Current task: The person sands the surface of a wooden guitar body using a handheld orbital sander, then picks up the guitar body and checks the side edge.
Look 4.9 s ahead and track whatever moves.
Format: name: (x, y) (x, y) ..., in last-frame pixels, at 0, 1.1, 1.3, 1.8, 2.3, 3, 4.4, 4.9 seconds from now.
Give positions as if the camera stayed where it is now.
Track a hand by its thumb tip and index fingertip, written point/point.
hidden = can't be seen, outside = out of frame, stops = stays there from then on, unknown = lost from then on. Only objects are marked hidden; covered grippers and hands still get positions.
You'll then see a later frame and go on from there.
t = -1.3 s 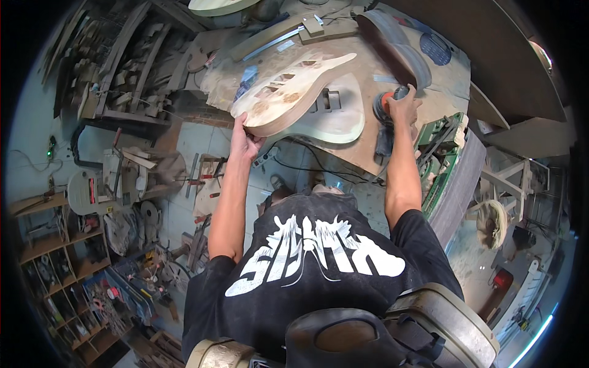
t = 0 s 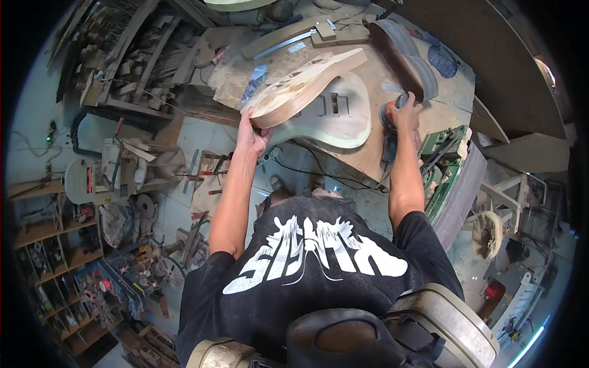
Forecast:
natural wood guitar body: (296, 89) (297, 98) (297, 97) (297, 98) (297, 95) (287, 83) (298, 74) (298, 74)
left hand: (251, 106)/(260, 110) (268, 115)/(279, 118) (269, 114)/(279, 118) (270, 113)/(281, 117) (270, 112)/(281, 115) (265, 112)/(249, 109) (281, 100)/(271, 81) (282, 100)/(273, 81)
right hand: (393, 106)/(412, 93) (313, 122)/(337, 100) (315, 120)/(335, 102) (314, 121)/(338, 101) (314, 119)/(337, 99) (295, 102)/(295, 76) (289, 98)/(291, 71) (289, 98)/(291, 71)

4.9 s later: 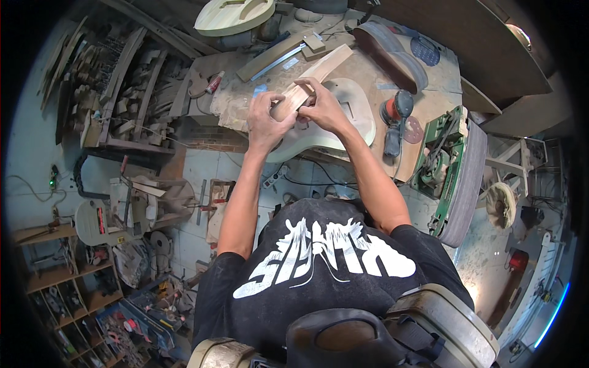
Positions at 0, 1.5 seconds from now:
natural wood guitar body: (304, 87) (309, 115)
left hand: (293, 114)/(282, 97) (286, 163)/(274, 158)
right hand: (300, 111)/(296, 85) (321, 138)/(320, 134)

